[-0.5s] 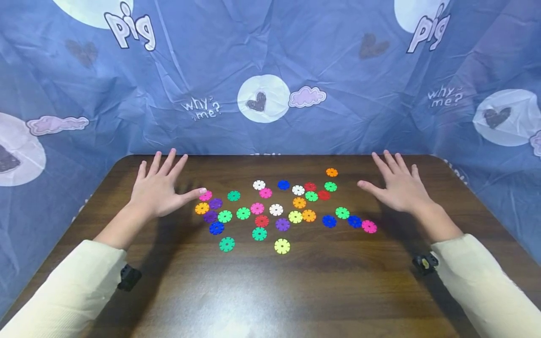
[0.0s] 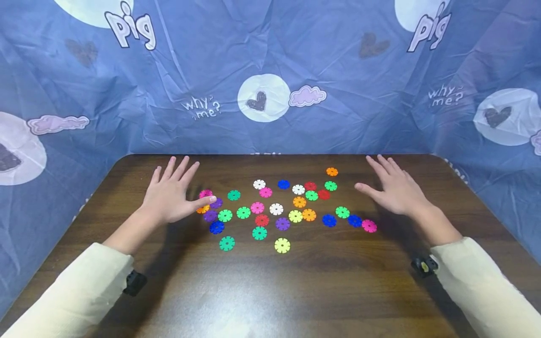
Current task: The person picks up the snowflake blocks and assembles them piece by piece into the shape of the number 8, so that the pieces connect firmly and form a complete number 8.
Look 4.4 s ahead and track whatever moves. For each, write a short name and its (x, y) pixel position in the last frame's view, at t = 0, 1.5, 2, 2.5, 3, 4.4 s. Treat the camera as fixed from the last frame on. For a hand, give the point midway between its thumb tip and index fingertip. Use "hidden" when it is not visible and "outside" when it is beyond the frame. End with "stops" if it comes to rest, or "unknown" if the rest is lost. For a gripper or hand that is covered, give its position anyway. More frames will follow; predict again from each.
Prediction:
yellow snowflake block: (282, 245) (282, 245) (283, 244) (283, 244) (278, 235) (273, 216)
blue snowflake block: (330, 221) (330, 224) (328, 225) (323, 227) (305, 233) (281, 218)
left hand: (207, 180) (280, 243) (280, 242) (280, 240) (277, 231) (270, 214)
right hand: (354, 171) (325, 221) (323, 222) (318, 224) (302, 227) (279, 210)

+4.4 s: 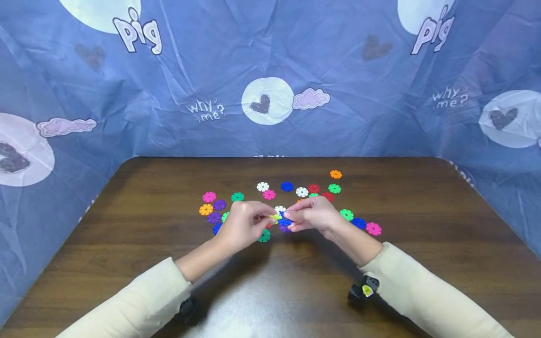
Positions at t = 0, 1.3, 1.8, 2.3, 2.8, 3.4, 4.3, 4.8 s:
yellow snowflake block: (276, 218) (276, 230) (279, 228) (290, 214) (287, 225) (280, 223) (276, 216) (280, 214)
blue snowflake block: (285, 220) (285, 238) (283, 241) (286, 226) (285, 238) (278, 236) (274, 225) (277, 225)
pink snowflake block: (374, 228) (374, 228) (374, 228) (374, 228) (374, 228) (374, 228) (373, 229) (335, 220)
left hand: (273, 215) (276, 226) (280, 221) (277, 218) (280, 230) (274, 228) (270, 218) (273, 218)
right hand: (282, 212) (283, 231) (283, 232) (287, 222) (285, 234) (302, 224) (365, 227) (330, 216)

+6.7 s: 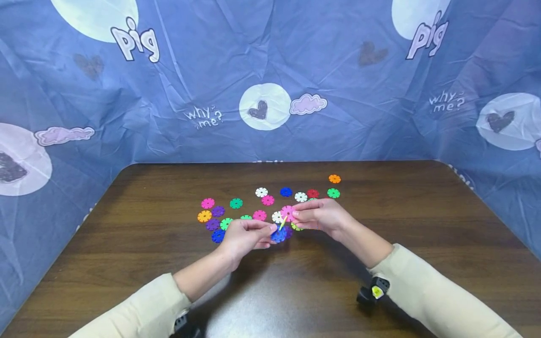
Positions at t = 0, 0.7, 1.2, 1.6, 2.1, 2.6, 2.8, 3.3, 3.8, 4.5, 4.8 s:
yellow snowflake block: (283, 223) (277, 247) (278, 249) (275, 245) (276, 242) (276, 243) (277, 244) (279, 244) (277, 246) (284, 249) (285, 250)
blue snowflake block: (279, 234) (274, 261) (276, 262) (274, 258) (276, 256) (275, 257) (275, 257) (277, 258) (275, 260) (285, 262) (286, 264)
pink snowflake block: (288, 214) (280, 237) (280, 238) (277, 234) (276, 231) (277, 232) (278, 233) (282, 234) (280, 235) (282, 238) (283, 239)
blue snowflake block: (358, 229) (358, 229) (358, 229) (358, 229) (358, 228) (347, 227) (334, 224) (298, 225) (290, 228) stops
right hand: (289, 210) (279, 230) (291, 228) (330, 217) (349, 226) (340, 222) (328, 219) (297, 220) (289, 222) (288, 221) (293, 217)

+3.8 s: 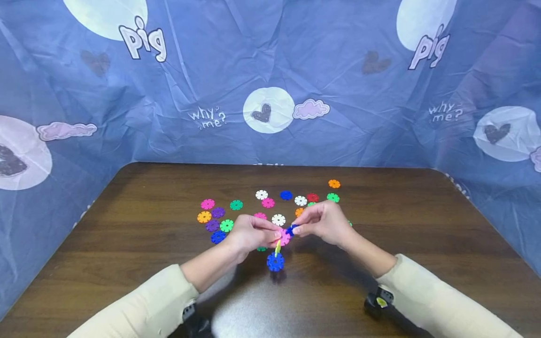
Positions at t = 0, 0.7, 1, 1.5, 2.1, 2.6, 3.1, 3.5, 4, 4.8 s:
yellow snowflake block: (277, 249) (284, 252) (285, 252) (282, 250) (282, 250) (275, 249) (271, 250) (275, 253) (274, 255) (290, 248)
blue snowflake block: (276, 263) (285, 265) (286, 266) (284, 264) (283, 263) (275, 262) (269, 265) (272, 266) (271, 268) (295, 261)
green snowflake block: (344, 224) (344, 224) (344, 224) (344, 224) (344, 224) (327, 229) (307, 230) (299, 227) (297, 231) (294, 216)
right hand: (290, 225) (289, 224) (294, 220) (333, 208) (337, 222) (321, 226) (300, 223) (294, 220) (292, 225) (292, 211)

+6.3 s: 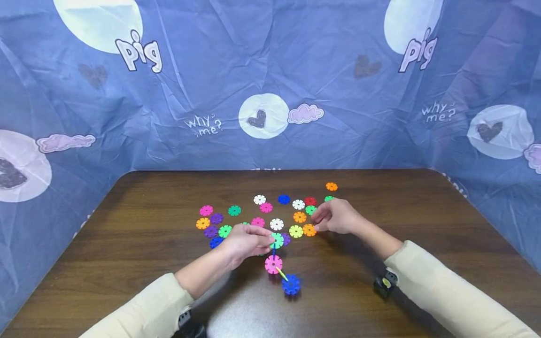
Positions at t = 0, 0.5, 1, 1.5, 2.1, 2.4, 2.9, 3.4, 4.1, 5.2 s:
yellow snowflake block: (282, 274) (280, 274) (277, 274) (279, 271) (276, 269) (278, 272) (278, 275) (279, 270) (279, 272) (271, 270)
blue snowflake block: (291, 284) (289, 285) (284, 285) (286, 283) (282, 282) (285, 285) (286, 288) (288, 280) (287, 284) (279, 282)
orange snowflake block: (309, 230) (312, 231) (302, 227) (288, 232) (286, 228) (288, 230) (287, 231) (284, 226) stops
green snowflake block: (330, 198) (330, 198) (330, 198) (330, 198) (330, 198) (330, 198) (330, 198) (330, 198) (336, 204) (297, 221)
right hand: (308, 222) (306, 229) (297, 223) (285, 228) (283, 225) (285, 228) (290, 221) (316, 194) (328, 202) (294, 217)

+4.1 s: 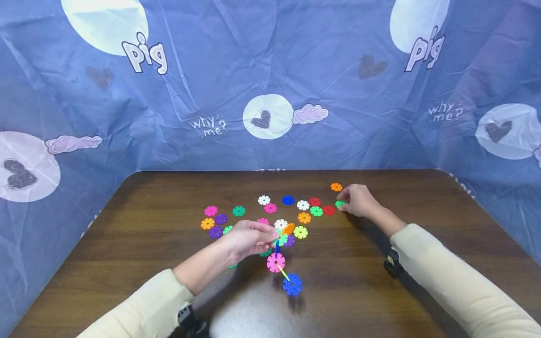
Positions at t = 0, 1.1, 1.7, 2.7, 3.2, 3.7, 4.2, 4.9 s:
yellow snowflake block: (283, 273) (275, 271) (279, 270) (311, 272) (318, 277) (314, 274) stops
blue snowflake block: (292, 284) (283, 283) (286, 282) (322, 276) (328, 277) (324, 275) stops
pink snowflake block: (276, 262) (269, 261) (271, 259) (299, 269) (305, 278) (300, 275) stops
blue snowflake block: (277, 248) (272, 247) (274, 245) (293, 257) (296, 268) (291, 264) stops
green snowflake block: (280, 238) (276, 237) (278, 235) (285, 246) (287, 258) (282, 256) stops
orange snowflake block: (288, 229) (285, 230) (286, 228) (288, 233) (286, 246) (281, 243) stops
green snowflake block: (341, 205) (301, 222) (296, 222) (288, 224) (283, 236) (279, 232) stops
right hand: (332, 203) (298, 217) (292, 218) (287, 217) (281, 225) (312, 196) (328, 182) (323, 193)

